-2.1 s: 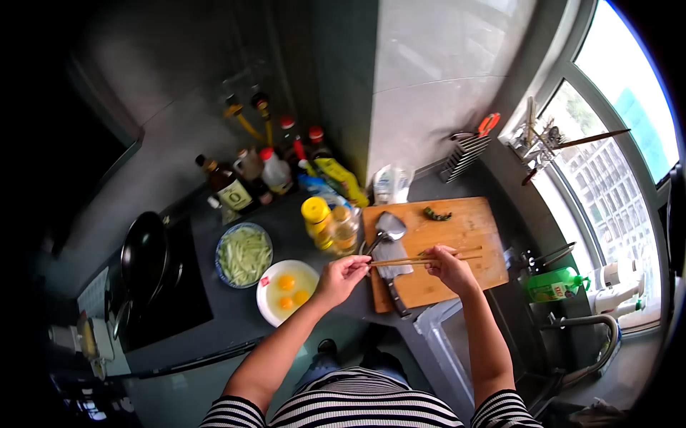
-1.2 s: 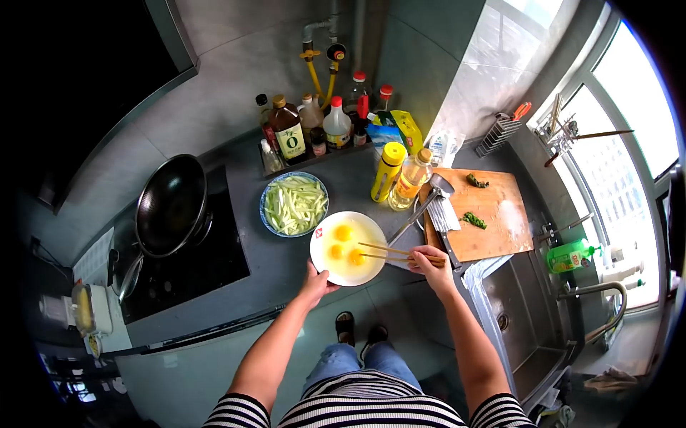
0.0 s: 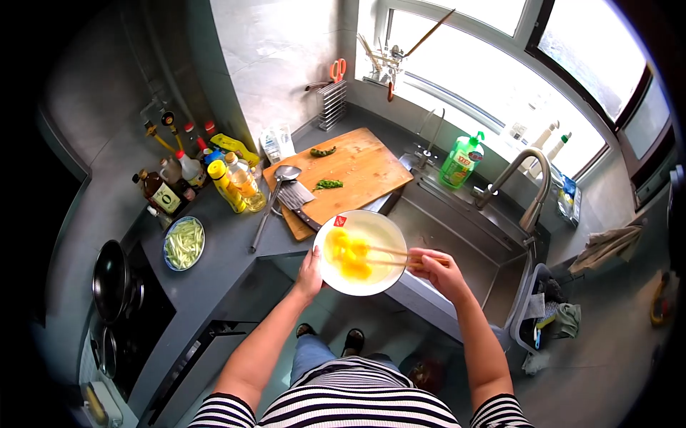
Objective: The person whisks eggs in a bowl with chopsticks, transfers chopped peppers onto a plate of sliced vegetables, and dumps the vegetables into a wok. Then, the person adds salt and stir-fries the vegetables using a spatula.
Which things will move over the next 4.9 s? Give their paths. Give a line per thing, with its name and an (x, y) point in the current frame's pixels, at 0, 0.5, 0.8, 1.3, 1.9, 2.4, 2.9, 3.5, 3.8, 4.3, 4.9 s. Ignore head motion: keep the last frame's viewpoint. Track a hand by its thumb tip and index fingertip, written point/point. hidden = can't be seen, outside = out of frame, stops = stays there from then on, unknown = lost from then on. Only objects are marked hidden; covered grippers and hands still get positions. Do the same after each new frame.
white bowl of eggs: (360, 253) (379, 256) (378, 255) (375, 252) (372, 253) (374, 256) (373, 256) (376, 255) (370, 254) (367, 255) (369, 259)
pair of wooden chopsticks: (403, 258) (422, 254) (421, 267) (431, 257) (428, 263) (417, 257) (426, 250) (426, 250) (432, 258) (417, 260) (419, 261)
left hand: (317, 246)/(326, 244) (335, 246)/(342, 243) (334, 244)/(342, 242) (329, 241)/(340, 241) (326, 241)/(338, 239) (329, 245)/(338, 243) (326, 245)/(337, 243) (329, 242)/(340, 241) (324, 240)/(336, 238) stops
right hand: (429, 253)/(416, 249) (448, 258)/(437, 251) (446, 262)/(434, 256) (453, 260)/(442, 254) (452, 261)/(440, 255) (437, 253)/(426, 249) (447, 253)/(436, 247) (446, 243)/(434, 242) (447, 255)/(434, 252) (435, 257)/(421, 253) (434, 257)/(421, 254)

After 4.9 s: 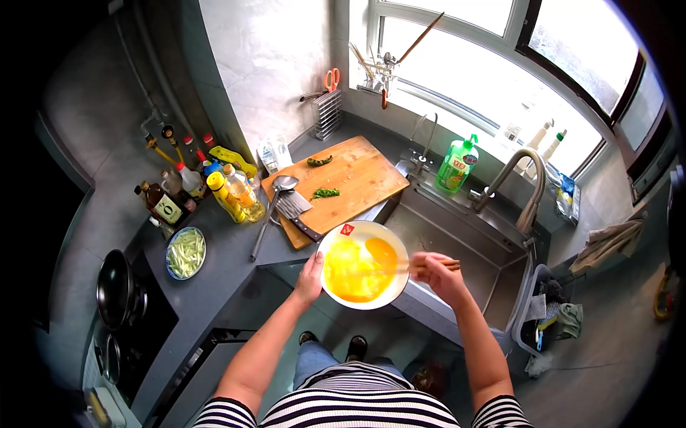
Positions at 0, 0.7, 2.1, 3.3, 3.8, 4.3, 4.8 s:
pair of wooden chopsticks: (412, 265) (421, 265) (407, 248) (432, 254) (409, 264) (390, 258) (389, 254)
right hand: (427, 262)/(414, 259) (439, 261)/(428, 258) (422, 245)/(413, 243) (447, 245)/(437, 243) (431, 252)/(420, 249) (414, 249)/(403, 247) (406, 248)/(394, 248)

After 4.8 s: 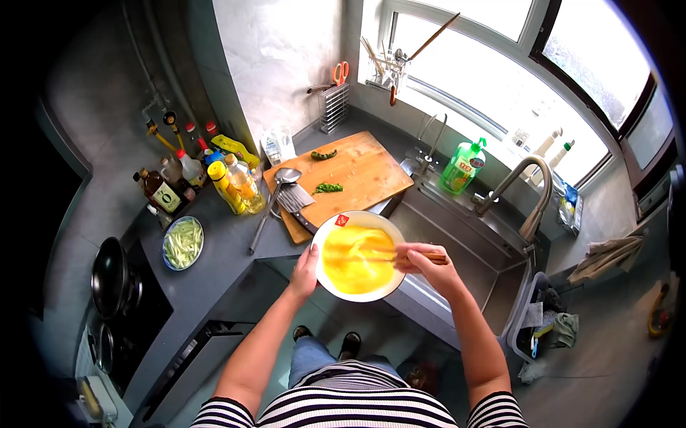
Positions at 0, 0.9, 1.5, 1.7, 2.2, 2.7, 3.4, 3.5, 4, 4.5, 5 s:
pair of wooden chopsticks: (394, 256) (405, 254) (413, 260) (416, 261) (411, 276) (410, 260) (426, 256) (417, 256) (409, 270) (414, 258) (413, 278)
right hand: (412, 251)/(400, 250) (430, 250)/(416, 244) (442, 257)/(429, 258) (441, 258)/(428, 259) (436, 259)/(424, 261) (436, 261)/(424, 263) (450, 249)/(441, 249) (434, 249)/(426, 253) (437, 259)/(424, 261) (441, 254)/(428, 254) (430, 264)/(418, 267)

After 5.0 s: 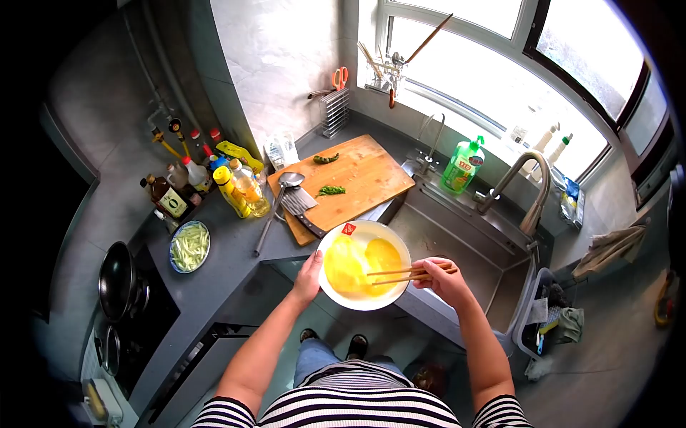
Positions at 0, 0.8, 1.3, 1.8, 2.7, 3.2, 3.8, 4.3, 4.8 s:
white bowl of eggs: (363, 265) (361, 263) (362, 263) (363, 265) (376, 261) (384, 261) (380, 256) stops
pair of wooden chopsticks: (413, 274) (424, 270) (421, 257) (415, 269) (441, 262) (455, 258) (427, 242) (432, 245) (434, 245)
left hand: (317, 250)/(330, 249) (317, 250)/(329, 249) (317, 250)/(330, 249) (318, 251)/(330, 249) (334, 244)/(345, 245) (345, 243)/(355, 244) (339, 242)/(349, 243) stops
right hand: (430, 259)/(418, 262) (446, 254)/(435, 256) (446, 251)/(434, 252) (437, 255)/(425, 256) (466, 253)/(454, 254) (469, 242)/(457, 246) (446, 237)/(433, 241) (449, 239)/(437, 241) (448, 243)/(437, 244)

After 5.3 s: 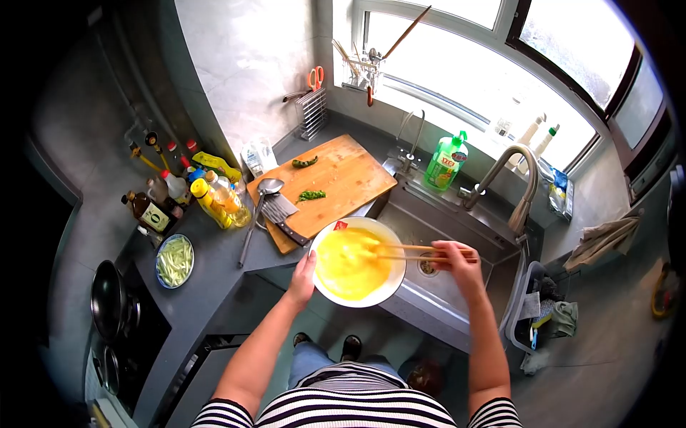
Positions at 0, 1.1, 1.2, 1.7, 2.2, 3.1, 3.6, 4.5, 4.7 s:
pair of wooden chopsticks: (427, 254) (420, 251) (390, 261) (421, 258) (414, 275) (414, 257) (416, 272) (428, 276) (427, 274)
right hand: (445, 247)/(433, 250) (438, 242)/(425, 245) (409, 252)/(396, 255) (442, 250)/(429, 252) (434, 258)/(421, 260) (439, 258)/(427, 259) (443, 256)/(429, 258) (457, 260)/(443, 262) (450, 263)/(437, 267)

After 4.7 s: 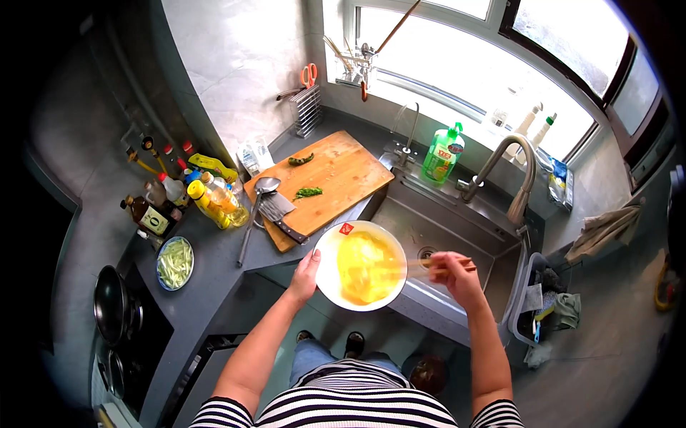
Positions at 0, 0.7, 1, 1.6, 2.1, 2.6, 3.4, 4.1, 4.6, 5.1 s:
white bowl of eggs: (360, 266) (359, 263) (358, 261) (357, 260) (350, 260) stops
pair of wooden chopsticks: (424, 267) (417, 259) (412, 266) (414, 255) (418, 265) (414, 262) (407, 256) (419, 259) (402, 243) (412, 244)
right hand: (447, 257)/(434, 260) (437, 256)/(423, 258) (435, 252)/(420, 253) (439, 248)/(425, 249) (438, 255)/(424, 258) (436, 250)/(421, 253) (427, 248)/(413, 250) (444, 246)/(429, 250) (427, 237)/(414, 240) (431, 234)/(418, 237)

